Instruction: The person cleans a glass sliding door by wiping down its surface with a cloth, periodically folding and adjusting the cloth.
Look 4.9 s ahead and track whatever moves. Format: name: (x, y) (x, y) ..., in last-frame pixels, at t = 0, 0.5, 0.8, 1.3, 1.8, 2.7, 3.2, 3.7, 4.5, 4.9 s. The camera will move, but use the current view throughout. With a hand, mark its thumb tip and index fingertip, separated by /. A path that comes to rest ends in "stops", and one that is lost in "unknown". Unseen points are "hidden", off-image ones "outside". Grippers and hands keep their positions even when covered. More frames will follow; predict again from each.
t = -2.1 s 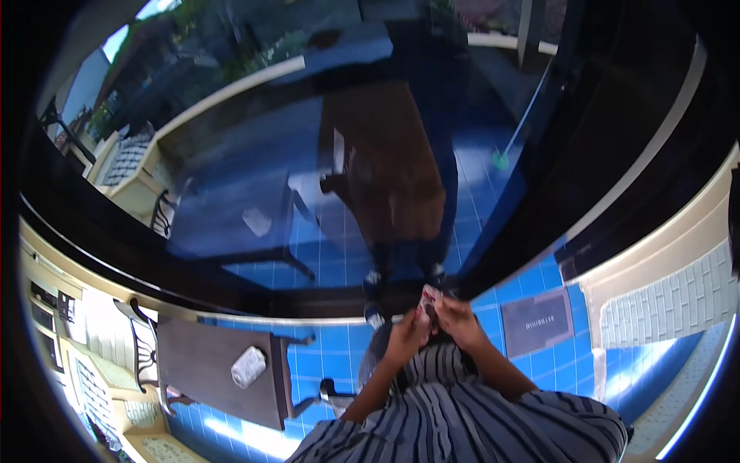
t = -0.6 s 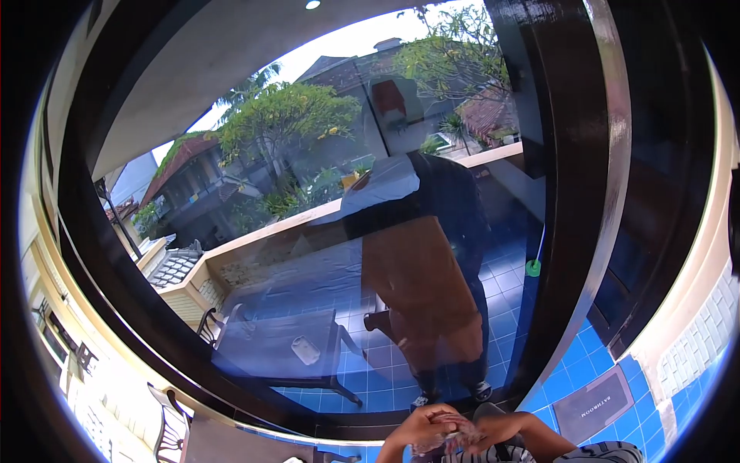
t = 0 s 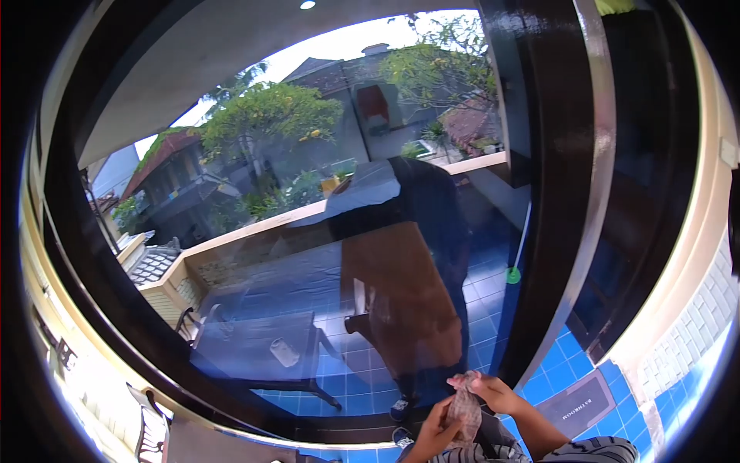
red and white checkered cloth: (465, 412) (489, 256) (491, 163) (485, 163) (471, 177) (423, 224) (400, 106) (383, 207) (389, 250) (374, 39)
left hand: (460, 417)/(454, 400) (404, 426)/(401, 420) (403, 427)/(401, 422) (405, 425)/(404, 420) (409, 425)/(410, 420) (394, 426)/(394, 420) (393, 430)/(392, 425) (407, 424)/(404, 419) (402, 428)/(399, 425) (388, 427)/(387, 423)
right hand: (473, 383)/(454, 385) (474, 212)/(484, 193) (423, 46)/(450, 50) (424, 58)/(450, 56) (400, 79)/(424, 72) (360, 181)/(368, 159) (297, 11)/outside (311, 178)/(321, 155) (339, 246)/(333, 230) outside

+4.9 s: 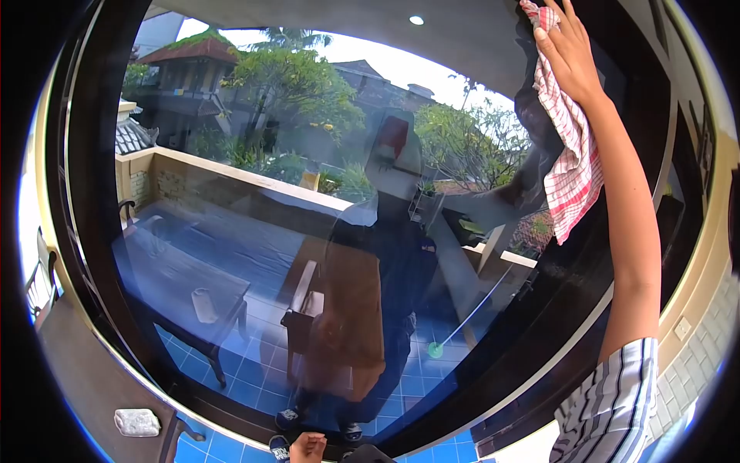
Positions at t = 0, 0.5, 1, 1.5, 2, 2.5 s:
red and white checkered cloth: (569, 139) (446, 348) (482, 137) (398, 341) (400, 184) (342, 310)
left hand: (324, 441)/(322, 436) (330, 443)/(327, 441) (316, 442)/(312, 441) (299, 450)/(297, 448) (276, 440)/(275, 438) (263, 456)/(262, 455)
right hand: (537, 34)/(530, 7) (390, 330)/(363, 308) (430, 38)/(430, 15) (345, 324)/(322, 308) (350, 88)/(367, 68) (288, 266)/(267, 241)

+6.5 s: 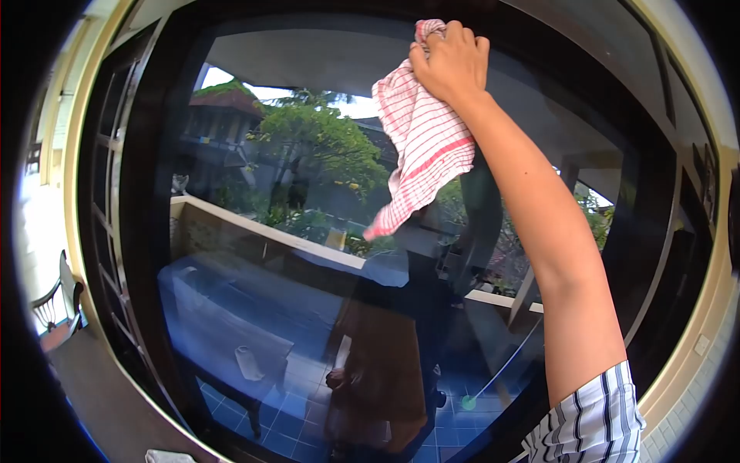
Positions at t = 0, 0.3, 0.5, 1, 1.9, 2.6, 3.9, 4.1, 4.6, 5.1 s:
red and white checkered cloth: hidden (401, 215) (413, 247) (430, 280) (350, 453) outside outside outside (370, 279) (328, 252)

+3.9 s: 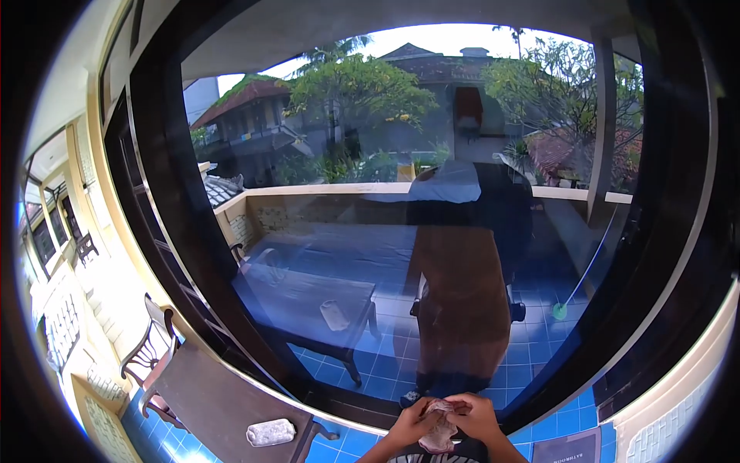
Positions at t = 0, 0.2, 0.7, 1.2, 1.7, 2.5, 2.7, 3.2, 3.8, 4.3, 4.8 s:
red and white checkered cloth: (438, 426) (436, 427) (318, 201) (291, 190) (304, 90) (379, 127) (368, 141) (407, 99) (454, 109) (382, 94) (476, 98)
left hand: (440, 414)/(439, 402) (436, 413)/(435, 401) (289, 124)/(287, 109) (291, 76)/(269, 53) outside outside (391, 6)/outside outside outside outside (558, 6)/outside
right hand: (445, 415)/(446, 400) (442, 414)/(445, 399) (679, 285)/(699, 271) (676, 258)/(697, 244) stops

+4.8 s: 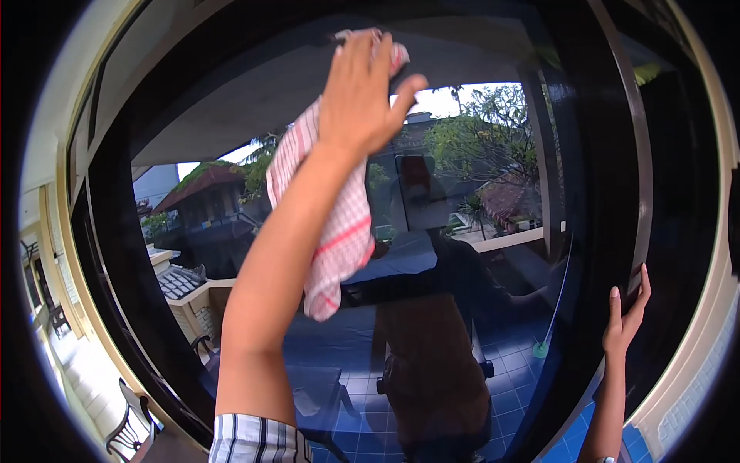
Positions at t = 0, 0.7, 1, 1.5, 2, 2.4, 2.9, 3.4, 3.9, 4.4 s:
red and white checkered cloth: (343, 214) (339, 167) (398, 256) (388, 142) (459, 195) (525, 191) (526, 113) (485, 103) (551, 233) (480, 393)
left hand: (417, 86)/(382, 39) (345, 29)/(344, 14) (474, 158)/(489, 138) (404, 9)/(407, 3) (520, 88)/(530, 76) (575, 85)/(579, 79) (549, 8)/(548, 5) (533, 4)/(530, 0) (594, 123)/(592, 112) (540, 383)/(550, 373)

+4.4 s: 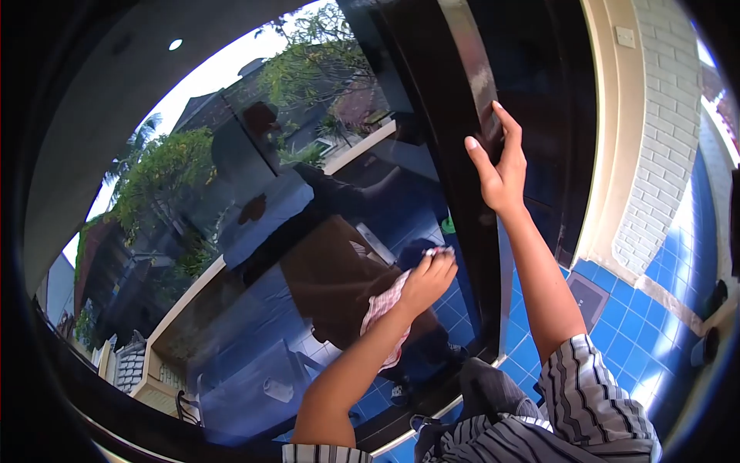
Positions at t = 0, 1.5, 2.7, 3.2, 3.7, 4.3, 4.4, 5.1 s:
red and white checkered cloth: (385, 307) (410, 398) (418, 390) (424, 402) (407, 394) (411, 419) (411, 420) (409, 401)
left hand: (444, 269)/(448, 254) (401, 404)/(400, 397) (395, 401)/(393, 397) (421, 404)/(413, 400) (384, 401)/(380, 401) (419, 414)/(404, 411) (420, 417)/(405, 413) (410, 404)/(398, 398)
right hand: (472, 140)/(497, 106) (410, 405)/(401, 389) (432, 375)/(432, 373) (420, 388)/(422, 399) (428, 373)/(428, 368) (412, 427)/(419, 421) (415, 427)/(424, 424) (409, 385)/(431, 397)

